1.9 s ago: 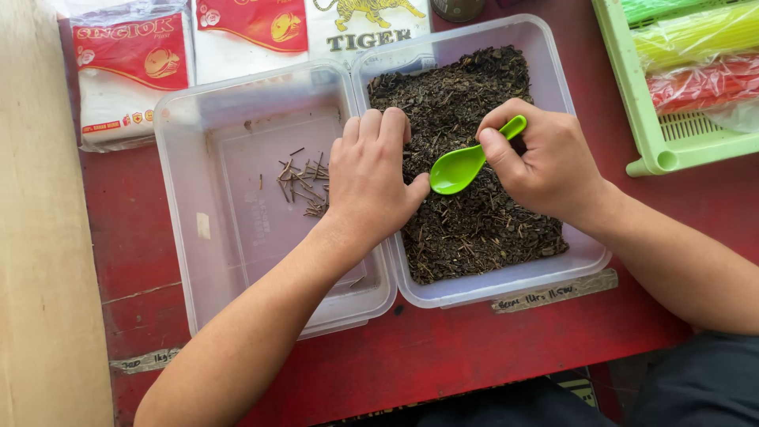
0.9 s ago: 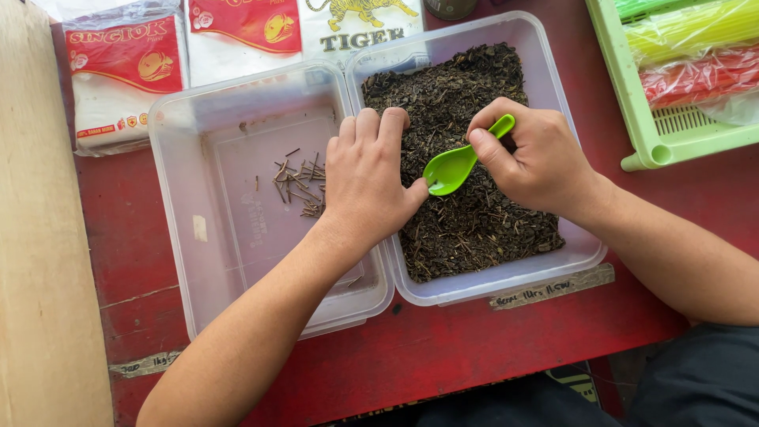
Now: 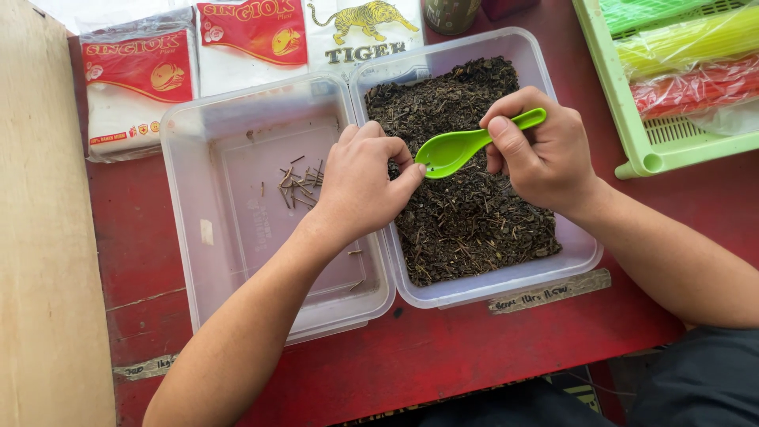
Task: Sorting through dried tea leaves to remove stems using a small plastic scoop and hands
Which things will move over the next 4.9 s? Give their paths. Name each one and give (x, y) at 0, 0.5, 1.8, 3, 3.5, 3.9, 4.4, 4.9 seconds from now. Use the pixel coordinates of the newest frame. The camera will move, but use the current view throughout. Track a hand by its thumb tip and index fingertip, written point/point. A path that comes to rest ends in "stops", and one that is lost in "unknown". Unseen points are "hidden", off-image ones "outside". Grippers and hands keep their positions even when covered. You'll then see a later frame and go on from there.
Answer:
green plastic scoop: (470, 142) (482, 150) (470, 159) (508, 140) (502, 156) (493, 164) (487, 164) (479, 177)
left hand: (423, 168)/(403, 180) (379, 161)/(367, 179) (404, 186)/(382, 194) (398, 185)/(380, 193) (399, 187)/(381, 195) (401, 186)/(383, 194) stops
right hand: (494, 115)/(483, 124) (504, 142)/(492, 142) (483, 166)/(471, 153) (526, 123)/(527, 129) (512, 114)/(516, 128) (501, 136)/(508, 145) (494, 121)/(501, 134) (475, 137)/(487, 150)

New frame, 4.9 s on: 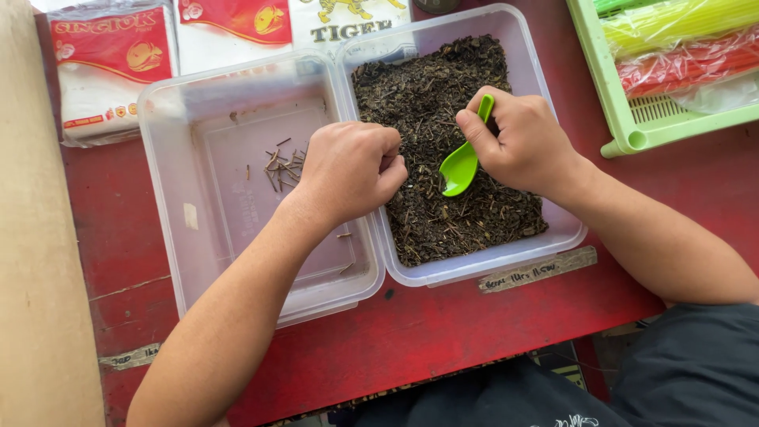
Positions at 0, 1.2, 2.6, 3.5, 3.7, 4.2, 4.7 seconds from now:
green plastic scoop: (467, 154) (469, 148) (462, 147) (464, 123) (454, 106) (467, 110) (456, 96)
left hand: (393, 160)/(375, 169) (401, 159)/(387, 164) (412, 196)/(421, 180) (412, 152)/(410, 167) (360, 156)/(345, 161) (308, 160)/(303, 180) (369, 151)/(356, 155)
right hand: (462, 114)/(475, 127) (471, 110)/(486, 126) (467, 103)/(472, 122) (490, 90)/(474, 88) (479, 89)/(461, 96) (475, 94)/(474, 98) (467, 102)/(456, 93)

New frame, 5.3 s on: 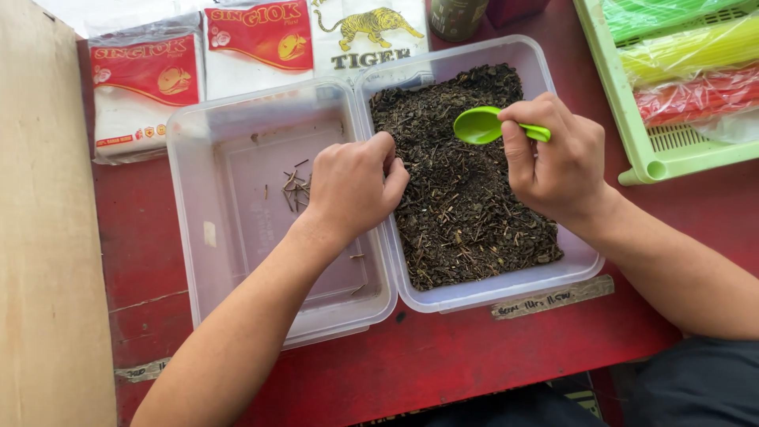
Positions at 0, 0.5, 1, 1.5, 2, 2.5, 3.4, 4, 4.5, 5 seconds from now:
green plastic scoop: (495, 125) (496, 131) (500, 128) (497, 130) (485, 142) (495, 126) (498, 125) (498, 127) (504, 166) (499, 170)
left hand: (397, 165)/(383, 166) (399, 167)/(387, 156) (398, 163)/(385, 163) (404, 167)/(395, 161) (447, 173)/(424, 173) (431, 169)/(424, 172) (379, 157)/(372, 164) (346, 185)/(327, 202) (438, 196)/(428, 187) (414, 179)/(400, 178)
right hand: (509, 120)/(500, 116) (512, 115)/(503, 119) (523, 100)/(515, 109) (518, 105)/(513, 113) (508, 120)/(500, 122) (523, 111)/(514, 110) (523, 111)/(515, 113) (517, 115)/(515, 110) (513, 139)/(512, 149) (506, 143)/(506, 157)

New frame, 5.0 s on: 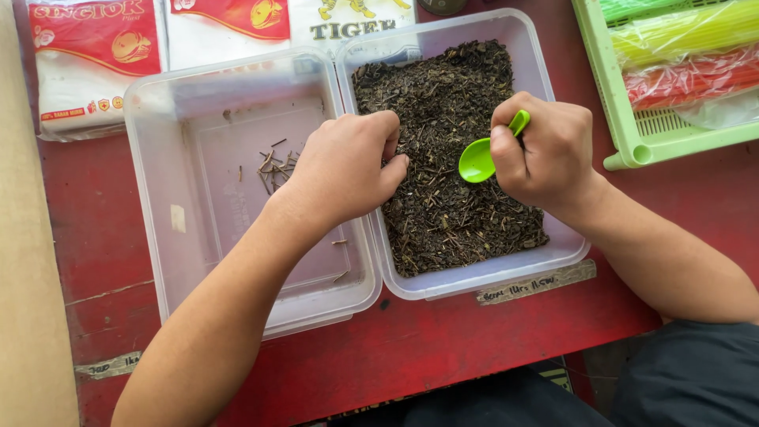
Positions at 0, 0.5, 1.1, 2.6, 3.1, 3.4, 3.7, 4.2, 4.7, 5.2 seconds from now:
green plastic scoop: (489, 151) (475, 156) (471, 148) (457, 152) (470, 143) (469, 137) (465, 134) (461, 134) (460, 139) (476, 124)
small bunch of brown tea stems: hidden hidden (437, 171) (428, 182) (430, 175) (428, 166) (425, 162) (424, 162) (423, 173) (430, 154)
left hand: (400, 160)/(385, 158) (401, 165)/(385, 165) (403, 167)/(382, 159) (413, 184)/(390, 160) (424, 157)/(387, 164) (411, 150)/(398, 168) (414, 169)/(400, 176) (422, 167)/(399, 172) (417, 159)/(399, 172) (402, 155)/(394, 172)
right hand: (496, 122)/(495, 137) (485, 122)/(479, 127) (486, 119)/(485, 125) (468, 124)/(460, 131) (485, 112)/(480, 122) (486, 108)/(483, 116) (481, 106)/(479, 112) (476, 108)/(473, 113) (474, 115)/(471, 118) (500, 92)/(493, 103)

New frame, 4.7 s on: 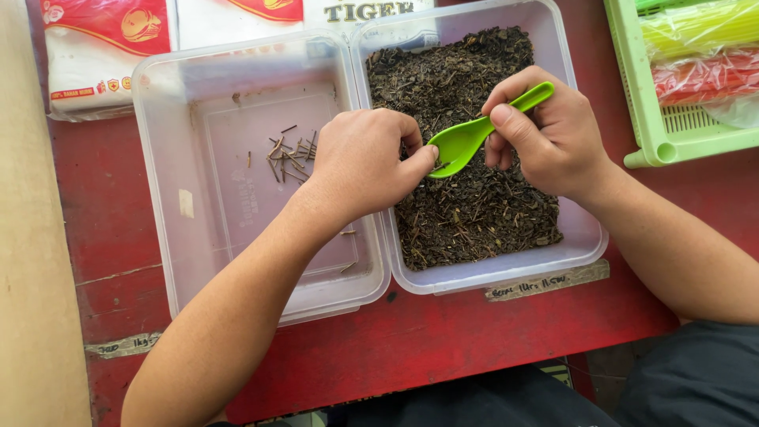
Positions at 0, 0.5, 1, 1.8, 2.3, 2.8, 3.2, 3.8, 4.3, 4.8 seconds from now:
green plastic scoop: (478, 132) (495, 117) (467, 84) (345, 119) (474, 112) (505, 97) (529, 78) (516, 86) (515, 99) (521, 84)
small bunch of brown tea stems: (438, 166) (446, 147) (412, 127) hidden hidden hidden hidden hidden hidden hidden
left hand: (431, 152)/(412, 164) (416, 147)/(407, 164) (336, 141)/(326, 170) (292, 162)/(288, 179) (405, 135)/(384, 150) (427, 153)/(405, 166) (428, 156)/(407, 170) (428, 157)/(405, 171) (428, 163)/(405, 172) (428, 164)/(405, 173)
right hand: (494, 107)/(490, 111) (523, 84)/(515, 95) (489, 38)/(487, 49) (356, 123)/(353, 114) (494, 81)/(492, 84) (520, 84)/(523, 81) (564, 57)/(549, 61) (539, 64)/(534, 70) (537, 69)/(533, 79) (538, 71)/(537, 80)

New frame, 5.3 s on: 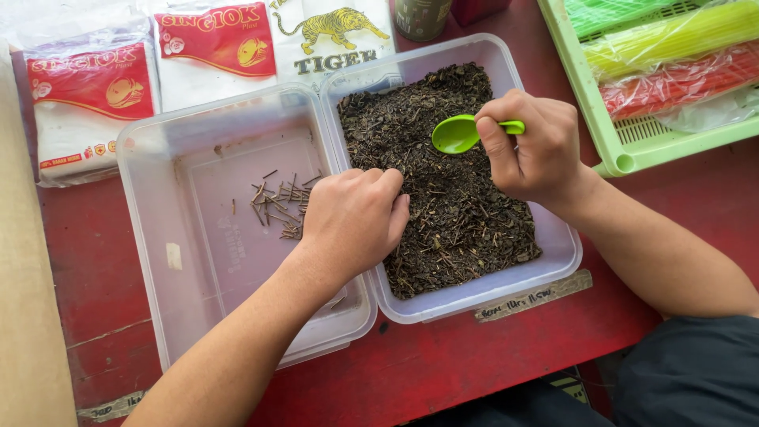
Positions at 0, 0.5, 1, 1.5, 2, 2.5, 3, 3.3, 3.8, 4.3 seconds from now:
green plastic scoop: (471, 130) (469, 132) (472, 130) (467, 139) (470, 159) (455, 179) (448, 185) (457, 166) (454, 165) (456, 158)
left hand: (403, 197)/(386, 202) (401, 197)/(386, 201) (401, 194)/(381, 203) (402, 194)/(382, 203) (402, 196)/(385, 199) (403, 197)/(386, 200) (400, 197)/(385, 201) (401, 197)/(385, 201) (421, 198)/(392, 208) (408, 194)/(396, 202)
right hand: (481, 115)/(478, 125) (481, 104)/(475, 117) (488, 101)/(485, 111) (478, 107)/(477, 117) (474, 125)/(467, 135) (454, 143)/(454, 154) (449, 155)/(445, 161) (469, 130)/(464, 140) stops

